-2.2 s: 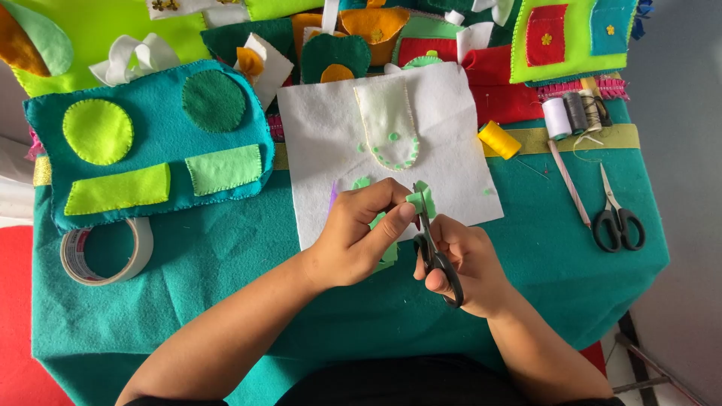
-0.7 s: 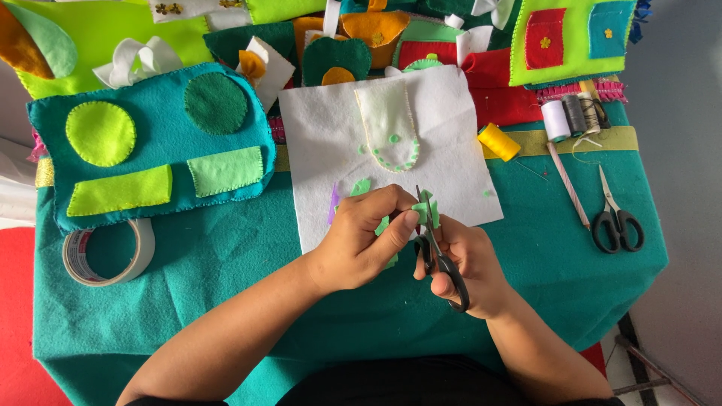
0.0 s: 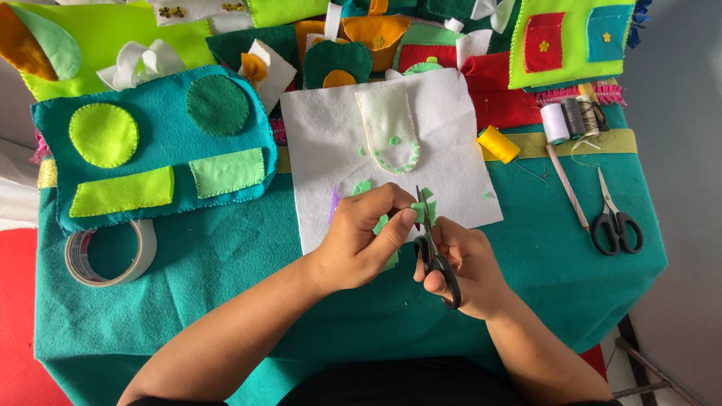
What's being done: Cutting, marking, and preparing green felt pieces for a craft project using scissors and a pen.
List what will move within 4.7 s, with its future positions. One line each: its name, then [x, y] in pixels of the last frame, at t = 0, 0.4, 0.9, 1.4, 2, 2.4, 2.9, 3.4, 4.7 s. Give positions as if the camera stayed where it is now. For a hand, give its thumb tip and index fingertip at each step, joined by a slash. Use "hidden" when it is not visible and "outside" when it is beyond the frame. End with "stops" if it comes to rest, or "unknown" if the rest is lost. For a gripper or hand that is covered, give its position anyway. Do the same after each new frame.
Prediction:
small light green felt piece: [420, 211] [420, 206] [415, 213] [417, 209] [408, 198] [411, 211] [416, 203] stops
left hand: [408, 206]/[414, 223] [417, 211]/[412, 221] [413, 219]/[405, 231] [415, 218]/[412, 229] [409, 201]/[407, 214] [407, 220]/[401, 229] [414, 221]/[410, 226] [414, 210]/[414, 225] [412, 207]/[411, 227]
right hand: [422, 281]/[425, 269] [417, 280]/[425, 265] [423, 298]/[430, 269] [417, 291]/[437, 269] [407, 280]/[424, 269] [415, 288]/[434, 268] [406, 275]/[425, 261] [418, 279]/[427, 268] [418, 281]/[425, 268]

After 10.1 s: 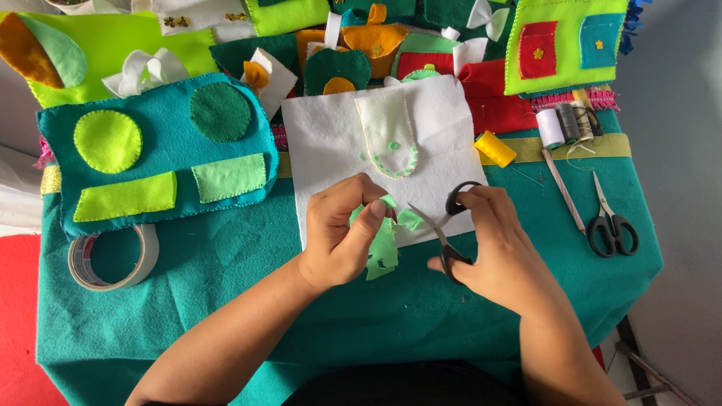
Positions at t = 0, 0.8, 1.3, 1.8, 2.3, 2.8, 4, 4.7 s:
small light green felt piece: [387, 202] [417, 202] [405, 189] [396, 127] [388, 136] stops
left hand: [377, 198]/[388, 218] [409, 204]/[412, 214] [398, 191]/[401, 202] [403, 205]/[403, 214] [416, 222]/[402, 229] stops
right hand: [435, 254]/[458, 200] [427, 197]/[426, 196] [416, 177]/[413, 181] [407, 121]/[408, 119] [396, 129]/[395, 130] [395, 129]/[395, 129] [391, 136]/[392, 126] [388, 132]/[391, 131]

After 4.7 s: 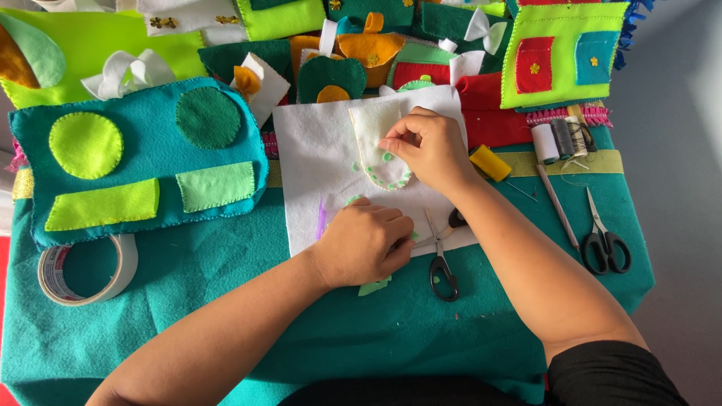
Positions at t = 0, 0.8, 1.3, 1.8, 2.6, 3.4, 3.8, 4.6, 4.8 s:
black-handled scissors: [441, 242] [441, 242] [441, 242] [448, 246] [491, 263] stops
large light green felt scrap: [375, 286] [375, 286] [375, 286] [368, 251] [377, 245] [402, 243] [382, 232] [387, 225] [387, 225]
pink pen: [557, 206] [557, 206] [557, 206] [557, 206] [557, 206] [611, 277] [449, 251] [437, 255] [436, 252]
purple pen cap: [322, 219] [322, 219] [322, 219] [322, 219] [322, 219] [322, 219] [297, 229] [269, 227] [269, 227]
left hand: [412, 236]/[393, 245] [415, 235]/[395, 244] [417, 234]/[400, 241] [365, 245]/[350, 207] [336, 232]/[356, 231] [374, 256]/[387, 236] [375, 249]/[368, 222] [377, 251]/[376, 234] [376, 254]/[375, 232]
right hand: [385, 141]/[388, 140] [388, 138]/[392, 135] [393, 125]/[397, 126] [465, 227]/[467, 201] [539, 241]/[547, 226] [566, 242]/[573, 237] [407, 243]/[399, 233] [395, 243]/[391, 245] [397, 246]/[393, 247]

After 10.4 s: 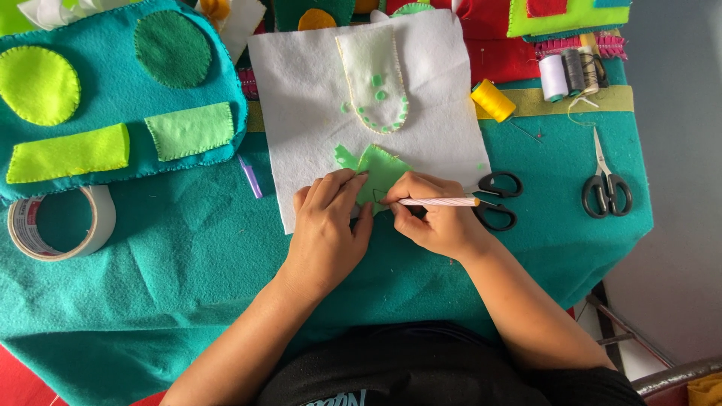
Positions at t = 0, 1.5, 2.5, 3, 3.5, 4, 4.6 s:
black-handled scissors: [493, 200] [493, 200] [471, 194] [527, 177] [518, 179] [509, 181] [509, 181]
large light green felt scrap: [379, 173] [379, 173] [368, 174] [356, 134] [341, 142] [283, 108] [356, 157]
pink pen: [432, 202] [435, 195] [531, 145] stops
left hand: [367, 204]/[362, 177] [367, 204]/[364, 177] [365, 203]/[371, 179] [349, 172]/[354, 130] [305, 177]/[317, 141] [298, 154]/[275, 101] [342, 190]/[348, 155]
right hand: [394, 197]/[388, 202] [398, 190]/[394, 191] [495, 220]/[503, 182] [531, 201]/[549, 183] [438, 193]/[439, 163] [358, 213]/[357, 221] [486, 215]/[479, 215]

